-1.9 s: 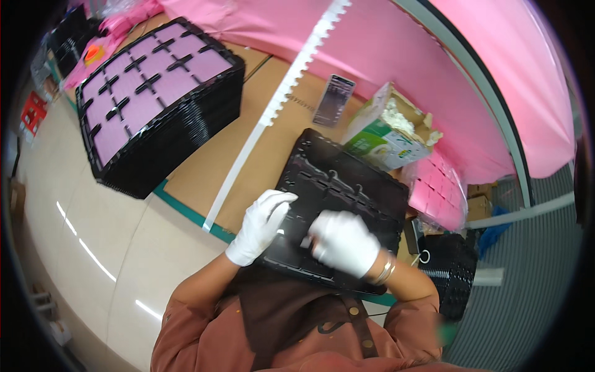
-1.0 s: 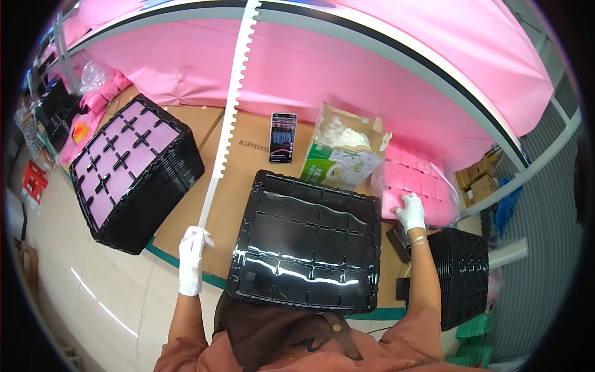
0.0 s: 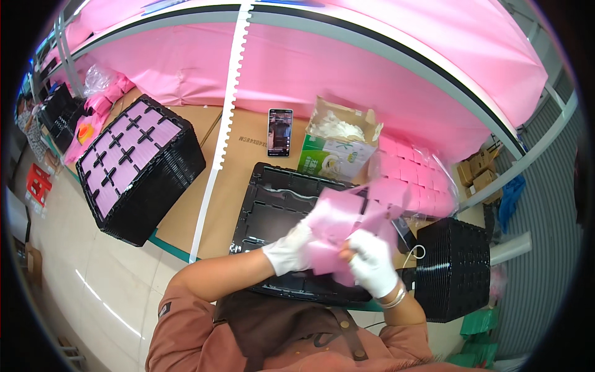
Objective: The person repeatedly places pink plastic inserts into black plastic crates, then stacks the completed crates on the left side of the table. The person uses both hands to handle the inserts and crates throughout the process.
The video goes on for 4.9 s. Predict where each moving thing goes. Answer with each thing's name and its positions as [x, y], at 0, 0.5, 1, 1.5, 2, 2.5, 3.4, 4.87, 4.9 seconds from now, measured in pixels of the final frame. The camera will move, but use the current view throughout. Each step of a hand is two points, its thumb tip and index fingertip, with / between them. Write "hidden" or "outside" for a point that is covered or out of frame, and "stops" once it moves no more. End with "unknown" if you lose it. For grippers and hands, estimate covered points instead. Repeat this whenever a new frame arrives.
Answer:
pink slotted insert sheet: [353, 225] [309, 229] [298, 240] [300, 237] [309, 233] stops
left hand: [326, 206]/[350, 221] [240, 204]/[278, 220] [250, 222]/[248, 209] [250, 225]/[244, 201] [263, 214]/[253, 185] [258, 223]/[255, 194] [278, 176]/[274, 174] [295, 274]/[292, 271] [303, 273]/[299, 269]
right hand: [346, 253]/[346, 252] [295, 277]/[298, 275] [350, 219]/[354, 210] [348, 220]/[355, 219] [362, 233]/[369, 225] [364, 232]/[371, 219] [370, 190]/[363, 189] [321, 272]/[325, 273] [313, 271]/[316, 272]

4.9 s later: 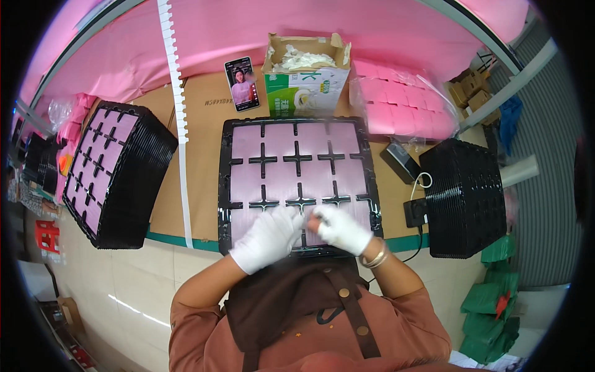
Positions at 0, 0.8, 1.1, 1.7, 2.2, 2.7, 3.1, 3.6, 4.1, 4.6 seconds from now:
black plastic tray: [298, 184] [298, 182] [220, 159] [110, 152] [109, 161] [99, 164] stops
pink slotted insert sheet: [298, 182] [298, 183] [219, 160] [110, 152] [109, 161] [99, 164] stops
long white strip of adhesive tabs: [180, 112] [180, 112] [180, 112] [180, 112] [180, 112] [180, 112] [173, 75] [176, 95] [180, 87] [119, 107]
left hand: [299, 228]/[294, 225] [226, 213]/[212, 205] [157, 245]/[131, 226] [88, 217]/[81, 218] [91, 228]/[81, 225] [98, 218]/[86, 212] [191, 130]/[196, 131] [238, 193]/[236, 195] [213, 237]/[211, 238] [179, 190]/[189, 181]
right hand: [311, 224]/[315, 223] [387, 200]/[382, 200] [408, 215]/[387, 189] [342, 214]/[339, 213] [329, 217]/[325, 214] [329, 217]/[327, 215] [314, 203]/[314, 202] [143, 2]/outside outside [197, 174]/[199, 165]

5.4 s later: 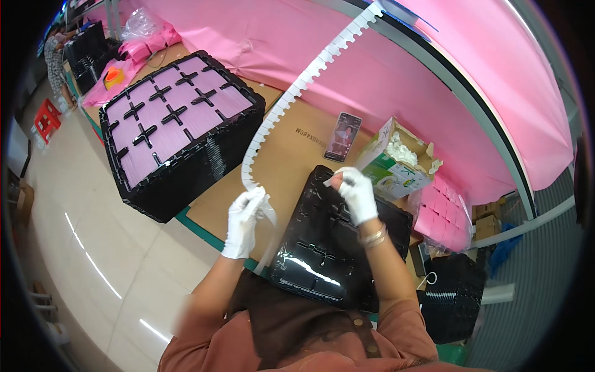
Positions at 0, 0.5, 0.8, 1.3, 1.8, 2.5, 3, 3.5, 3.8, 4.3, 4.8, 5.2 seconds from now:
long white strip of adhesive tabs: [279, 110] [277, 111] [289, 111] [297, 115] [257, 129] [285, 137] [286, 131] [303, 128] [301, 125] [347, 142] [311, 145] [314, 148]
small white adhesive tab: [328, 182] [322, 194] stops
left hand: [260, 195]/[261, 190] [256, 199]/[259, 196] [267, 202]/[273, 197] [285, 208]/[290, 205] [252, 203]/[256, 199] [275, 220]/[283, 218] [294, 215]/[297, 214] [288, 219]/[292, 221] [287, 220]/[291, 221] [330, 232]/[333, 233] [332, 232]/[333, 232] [296, 219]/[300, 217]
right hand: [332, 182]/[333, 182] [322, 190]/[330, 188] [326, 191]/[333, 186] [296, 227]/[300, 224] [300, 265]/[304, 258] [294, 252]/[303, 244] [309, 257]/[318, 254] [399, 228]/[400, 226] [396, 226]/[402, 221] [348, 244]/[350, 236] [352, 263]/[357, 261] [387, 290]/[390, 286]

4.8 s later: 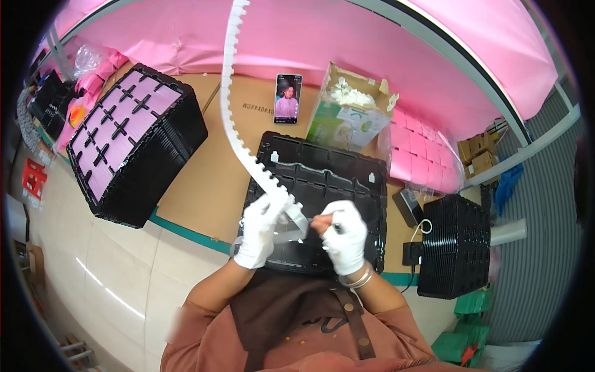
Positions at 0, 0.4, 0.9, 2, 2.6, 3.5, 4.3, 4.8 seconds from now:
long white strip of adhesive tabs: [227, 112] [230, 114] [227, 109] [233, 112] [224, 114] [216, 114] [203, 102] [242, 101]
left hand: [283, 195]/[288, 196] [246, 191]/[254, 188] [244, 193]/[251, 190] [265, 208]/[268, 212] [259, 205]/[261, 208] [243, 206]/[246, 207] [204, 200]/[207, 200] [248, 205]/[250, 204]
right hand: [313, 225]/[318, 222] [375, 248]/[376, 245] [368, 252]/[375, 242] [286, 212]/[291, 203] [286, 230]/[296, 228] [373, 252]/[378, 251] [372, 179]/[376, 177] [378, 186]/[380, 183]

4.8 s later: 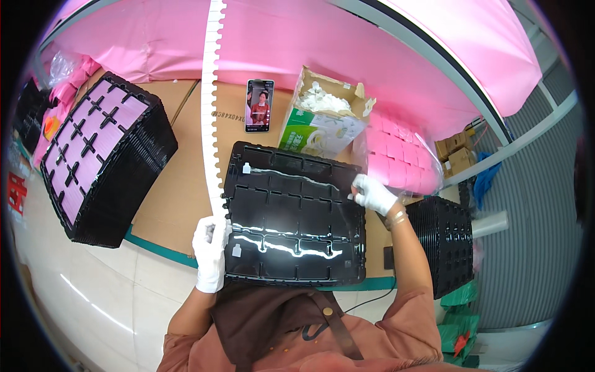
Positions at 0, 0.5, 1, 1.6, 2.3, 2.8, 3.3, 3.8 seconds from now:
long white strip of adhesive tabs: [209, 112] [186, 105] [191, 101] [181, 105] [183, 131] [184, 134] [187, 107] [208, 96]
left hand: [221, 222]/[222, 220] [218, 222]/[220, 221] [225, 220]/[226, 221] [222, 219]/[224, 221] [220, 218]/[222, 216] [220, 218]/[223, 217] [210, 218]/[215, 219] [156, 221]/[134, 214]
right hand: [354, 192]/[356, 189] [316, 114]/[312, 108] [256, 164]/[256, 162] [291, 131]/[290, 126] [248, 247]/[249, 241] [261, 260]/[267, 254] [398, 132]/[396, 126] [378, 171]/[381, 168]

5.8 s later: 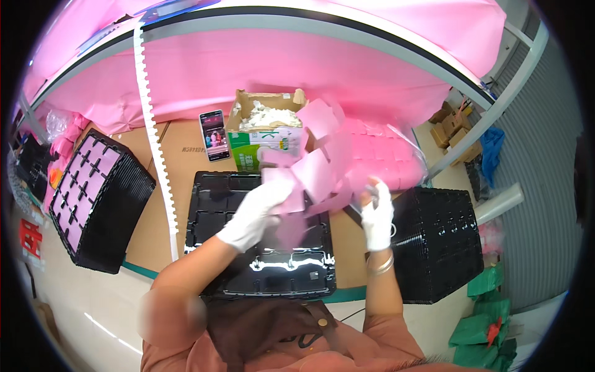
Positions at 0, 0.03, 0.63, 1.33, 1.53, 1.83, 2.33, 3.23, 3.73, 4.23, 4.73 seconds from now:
black plastic tray: [260, 237] [260, 237] [260, 237] [260, 237] [260, 237] [260, 237] [260, 237] [260, 237] [260, 237] [254, 224] [84, 171]
pink slotted insert sheet: [311, 172] [309, 173] [248, 197] [259, 232] [261, 232] [260, 231] [259, 233] [259, 233] [259, 233] [252, 225] [84, 171]
left hand: [291, 189]/[296, 186] [274, 194]/[280, 190] [190, 206]/[194, 204] [211, 224]/[201, 226] [212, 224]/[201, 225] [208, 222]/[199, 222] [227, 188]/[229, 187] [215, 269]/[222, 257] [215, 269]/[212, 259] [199, 265]/[181, 246] [62, 230]/[57, 223]
right hand: [354, 197]/[364, 186] [362, 190]/[372, 177] [311, 201]/[309, 205] [317, 232]/[329, 237] [318, 232]/[328, 238] [319, 228]/[330, 232] [311, 184]/[309, 185] [306, 268]/[313, 271] [302, 257]/[306, 251] [353, 239]/[342, 238] [326, 244]/[325, 251]

